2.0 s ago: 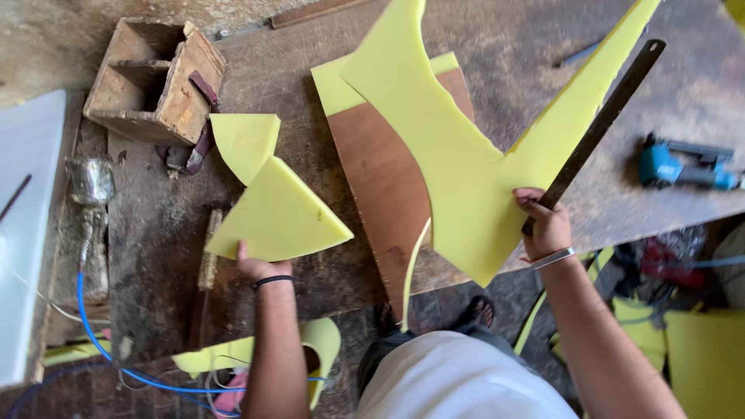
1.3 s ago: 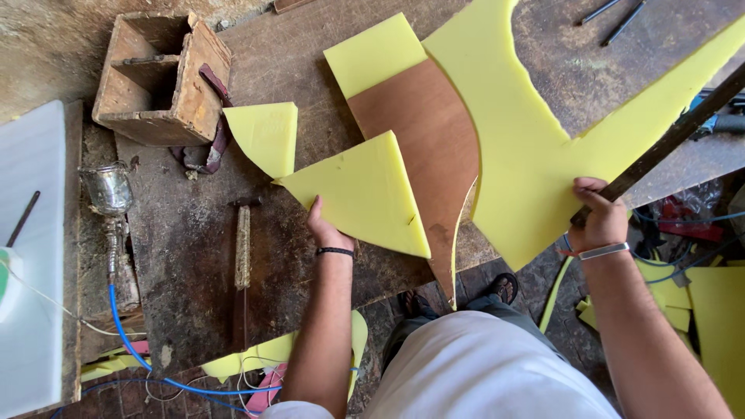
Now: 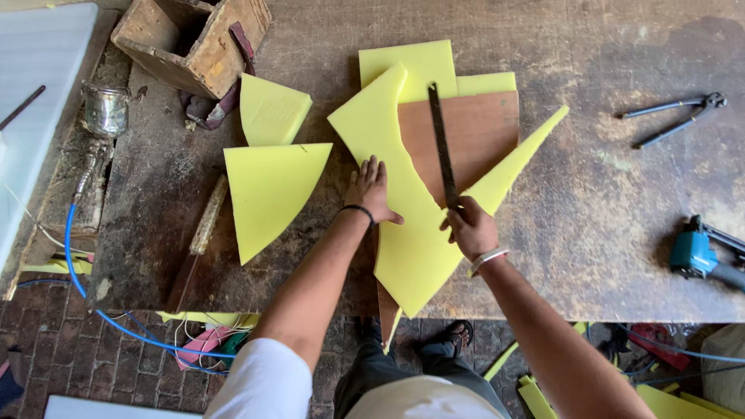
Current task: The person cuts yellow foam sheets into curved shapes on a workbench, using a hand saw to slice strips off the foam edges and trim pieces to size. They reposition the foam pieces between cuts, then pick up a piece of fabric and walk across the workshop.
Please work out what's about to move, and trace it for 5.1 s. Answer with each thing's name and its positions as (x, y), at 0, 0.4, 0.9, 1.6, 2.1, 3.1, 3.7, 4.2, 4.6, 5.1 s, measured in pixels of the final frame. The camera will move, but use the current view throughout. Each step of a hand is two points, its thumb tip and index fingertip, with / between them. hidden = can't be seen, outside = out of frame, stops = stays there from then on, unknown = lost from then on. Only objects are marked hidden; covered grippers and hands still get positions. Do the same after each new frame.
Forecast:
hand saw blade: (442, 149) (360, 95) (391, 140) (493, 299) (575, 276) (539, 228) (590, 350) outside (616, 373) (586, 254)
long tapered yellow foam offcut: hidden hidden hidden (510, 201) (510, 201) (522, 219) (518, 228) (668, 380) outside hidden
left hand: (400, 225)/(380, 160) (396, 222)/(376, 152) (397, 223)/(375, 158) (402, 224)/(378, 158) (489, 251)/(490, 216) (531, 278)/(529, 232) (521, 257)/(539, 236) outside/(697, 399) outside (424, 171)/(406, 154)
right hand: (452, 211)/(450, 207) (385, 134)/(383, 116) (413, 179)/(407, 162) (527, 354)/(521, 324) (559, 347)/(577, 330) (546, 275)/(549, 258) outside outside outside (555, 316)/(571, 304)

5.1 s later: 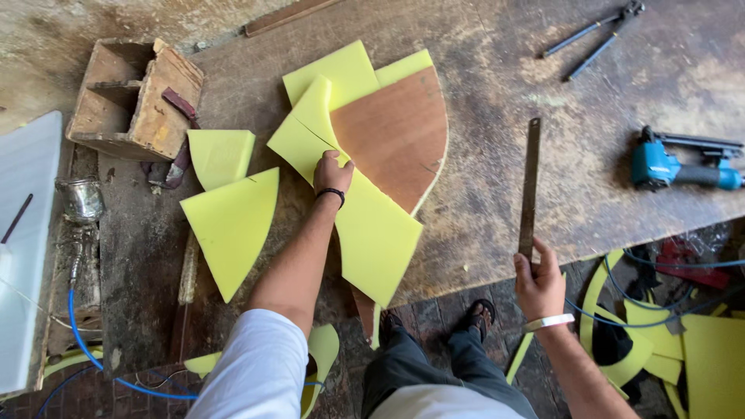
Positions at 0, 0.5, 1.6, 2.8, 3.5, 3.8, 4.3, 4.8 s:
hand saw blade: (530, 189) (536, 221) (502, 154) (587, 235) (527, 201) (626, 216) (612, 210) (532, 116)
large curved yellow foam piece: (355, 204) (355, 204) (355, 204) (355, 204) (377, 183) (398, 158) (498, 209) (513, 205)
small pointed yellow foam offcut: (314, 114) (335, 98) (510, 184) outside hidden hidden hidden hidden
left hand: (357, 157)/(337, 147) (353, 129)/(342, 117) (520, 214)/(507, 180) (667, 314)/(676, 287) (389, 210)/(358, 206) (460, 171)/(453, 172) (502, 232)/(475, 184) (500, 209)/(505, 138)
right hand: (516, 258)/(531, 242) (513, 283)/(527, 268) (546, 199)/(535, 176) (576, 322)/(590, 303) (529, 265)/(541, 243) (598, 278)/(611, 260) (592, 276)/(610, 255) (533, 170)/(539, 148)

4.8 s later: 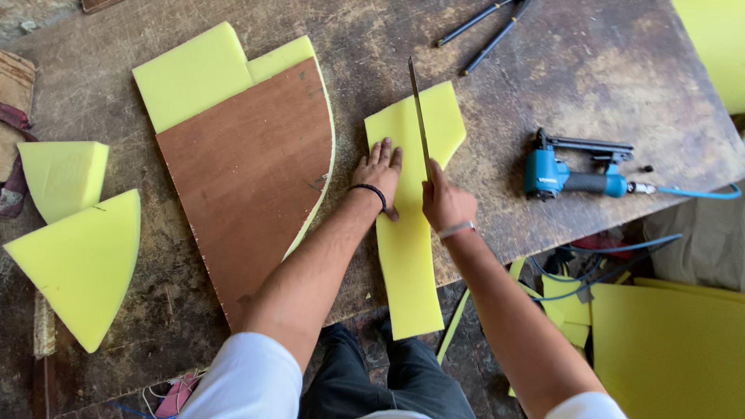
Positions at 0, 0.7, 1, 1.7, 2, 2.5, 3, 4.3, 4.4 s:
hand saw blade: (420, 120) (445, 275) (448, 203) (392, 204) (289, 193) (222, 204) (416, 220) (420, 131) (433, 167)
large curved yellow foam piece: (405, 215) (405, 215) (405, 217) (222, 238) (101, 285) outside outside stops
curved yellow foam wedge: hidden (440, 139) (448, 119) (440, 118) (440, 118) (440, 118) (440, 118) (431, 197) (433, 198)
left hand: (394, 223)/(398, 142) (398, 218)/(397, 147) (424, 237)/(372, 199) (212, 224)/(209, 207) (102, 273)/(99, 253) outside (248, 265)/(241, 246) (427, 216)/(416, 160) (426, 220)/(415, 163)
right hand: (424, 180)/(431, 155) (455, 350)/(462, 323) (456, 263)/(461, 241) (400, 267)/(408, 242) (315, 257)/(321, 232) (246, 266)/(251, 238) (404, 284)/(424, 262) (443, 193)/(443, 172) (457, 231)/(454, 209)

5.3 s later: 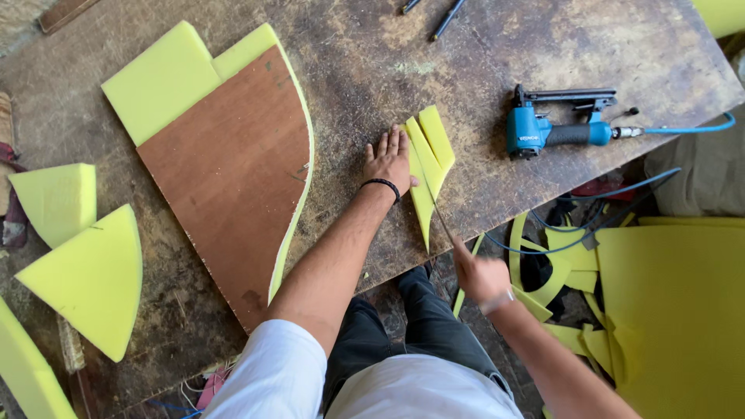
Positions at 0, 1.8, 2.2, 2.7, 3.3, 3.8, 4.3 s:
hand saw blade: (433, 198) (702, 328) (462, 194) (246, 201) (428, 181) (432, 130) (405, 98)
fan-shaped yellow foam piece: (93, 277) (93, 277) (93, 277) (110, 253) (304, 159) (396, 150) (388, 160)
curved yellow foam wedge: (426, 163) outside hidden hidden hidden hidden hidden
left hand: (415, 181)/(401, 130) (576, 377)/(585, 372) (385, 222)/(387, 207) (157, 291)/(80, 297) (330, 224)/(280, 195) (401, 192)/(392, 131) (399, 198)/(389, 116)
right hand: (454, 255)/(453, 232) (581, 384)/(622, 374) (449, 281)/(463, 250) (283, 260)/(287, 232) (415, 255)/(428, 227) (442, 201)/(446, 173) (421, 158)/(425, 137)

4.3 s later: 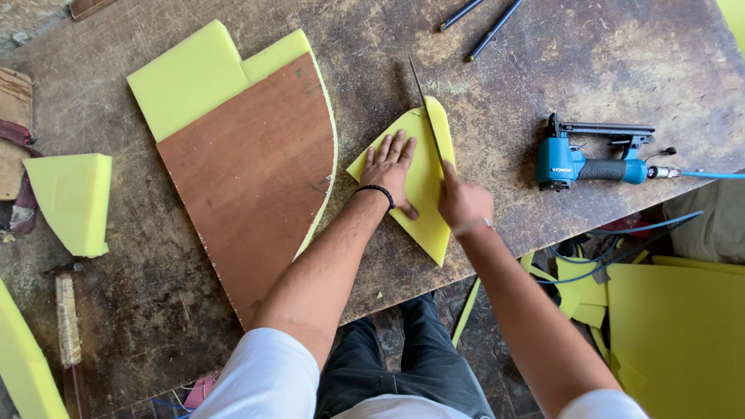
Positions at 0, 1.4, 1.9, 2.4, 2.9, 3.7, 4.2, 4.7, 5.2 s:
hand saw blade: (428, 119) (443, 139) (459, 237) (412, 149) (421, 164) (458, 158) (410, 148) (417, 173) (450, 147)
fan-shaped yellow foam piece: (405, 180) (413, 167) (400, 167) (394, 166) (389, 174) (384, 178) (357, 202) stops
thin yellow foam strip: hidden hidden hidden hidden hidden hidden hidden (415, 161) (464, 116)
left hand: (413, 221)/(410, 136) (416, 203)/(395, 161) (415, 210)/(418, 167) (409, 202)/(398, 158) (411, 205)/(399, 158) (384, 204)/(396, 167) (419, 190)/(397, 141) (417, 200)/(397, 145) (413, 216)/(395, 154)
right hand: (439, 182)/(445, 161) (454, 203)/(456, 182) (465, 302)/(472, 274) (438, 210)/(438, 186) (443, 229)/(443, 205) (469, 216)/(470, 194) (438, 208)/(436, 187) (437, 233)/(437, 210) (462, 219)/(465, 194)

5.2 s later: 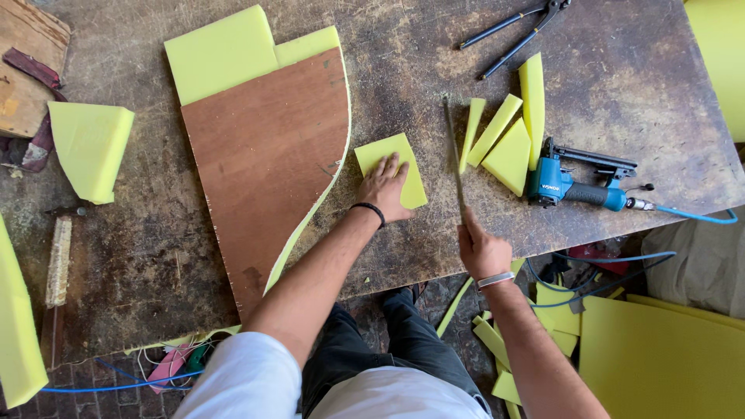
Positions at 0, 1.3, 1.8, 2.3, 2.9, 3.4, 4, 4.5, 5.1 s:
hand saw blade: (455, 157) (406, 205) (376, 147) (403, 237) (553, 63) (470, 114) (677, 369) outside (393, 97)
fan-shaped yellow foam piece: (391, 175) (391, 175) (391, 175) (391, 175) (391, 175) (427, 144) outside hidden hidden
curved yellow foam sliver: (533, 107) (533, 107) (533, 107) (533, 107) (538, 93) (489, 129) (674, 410) outside hidden
small yellow foam triangle: (510, 158) (510, 158) (510, 158) (510, 158) (510, 158) (460, 206) outside hidden hidden
narrow yellow foam wedge: (495, 130) (495, 130) (495, 130) (495, 130) (495, 130) (457, 175) outside hidden hidden
thin yellow foam strip: (471, 132) (459, 136) (459, 136) (459, 136) (459, 136) (435, 179) (580, 391) hidden hidden
short yellow foam strip: hidden (431, 154) (431, 154) (431, 154) (431, 154) (425, 182) hidden hidden hidden
left hand: (412, 217)/(403, 158) (386, 207)/(375, 150) (379, 204)/(367, 149) (382, 202)/(368, 150) (399, 195)/(358, 158) (432, 196)/(402, 146) (533, 414)/(563, 349) (512, 340)/(522, 318) (303, 148)/(300, 139)
right hand: (457, 226)/(463, 203) (421, 268)/(421, 238) (389, 209)/(390, 185) (417, 286)/(418, 259) (551, 126)/(557, 116) (471, 167)/(473, 161) outside outside (427, 161)/(428, 162)

